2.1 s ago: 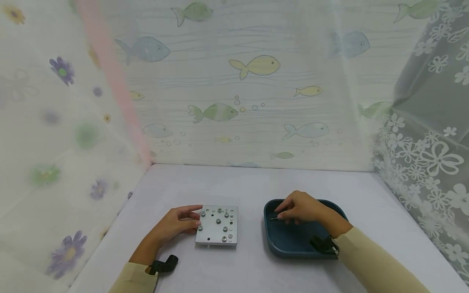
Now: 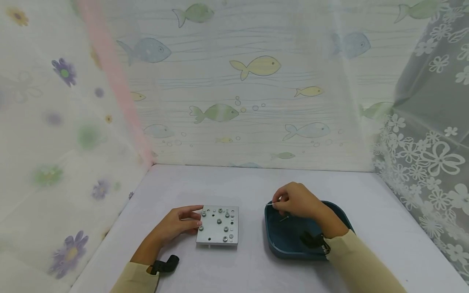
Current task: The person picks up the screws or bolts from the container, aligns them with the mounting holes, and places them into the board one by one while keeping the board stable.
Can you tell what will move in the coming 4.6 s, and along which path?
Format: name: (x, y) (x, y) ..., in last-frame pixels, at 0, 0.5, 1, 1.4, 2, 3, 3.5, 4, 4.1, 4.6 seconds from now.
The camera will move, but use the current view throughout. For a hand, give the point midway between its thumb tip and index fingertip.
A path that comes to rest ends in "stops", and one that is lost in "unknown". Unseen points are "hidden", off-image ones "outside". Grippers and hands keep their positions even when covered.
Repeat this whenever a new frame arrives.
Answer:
small silver screw: (270, 203) (253, 205) (228, 218) (217, 227) (211, 236) stops
right hand: (271, 205) (254, 206) (228, 217) (217, 226) (210, 234) (207, 237) stops

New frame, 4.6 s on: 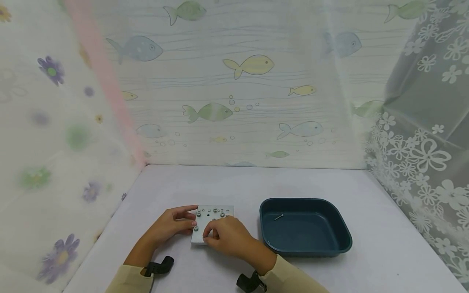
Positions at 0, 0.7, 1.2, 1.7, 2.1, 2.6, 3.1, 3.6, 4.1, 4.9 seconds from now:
small silver screw: (279, 217) (279, 217) (279, 217) (279, 217) (279, 217) (279, 217) (280, 217) (280, 218) (281, 218) (270, 198)
right hand: (203, 239) (213, 227) (242, 216) (265, 210) (276, 211) (279, 214) (281, 218) (283, 219) (284, 217) (272, 198)

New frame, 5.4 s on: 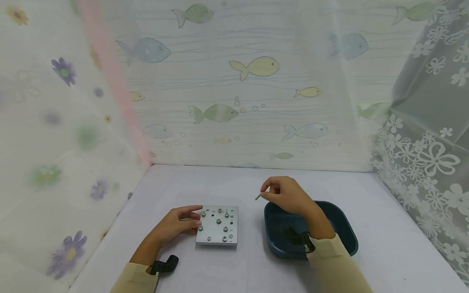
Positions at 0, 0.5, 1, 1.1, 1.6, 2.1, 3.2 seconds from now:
small silver screw: (259, 196) (239, 197) (220, 206) (215, 210) (213, 213) (213, 214) hidden
right hand: (259, 194) (239, 193) (218, 204) (214, 207) (211, 209) (210, 209) (211, 213)

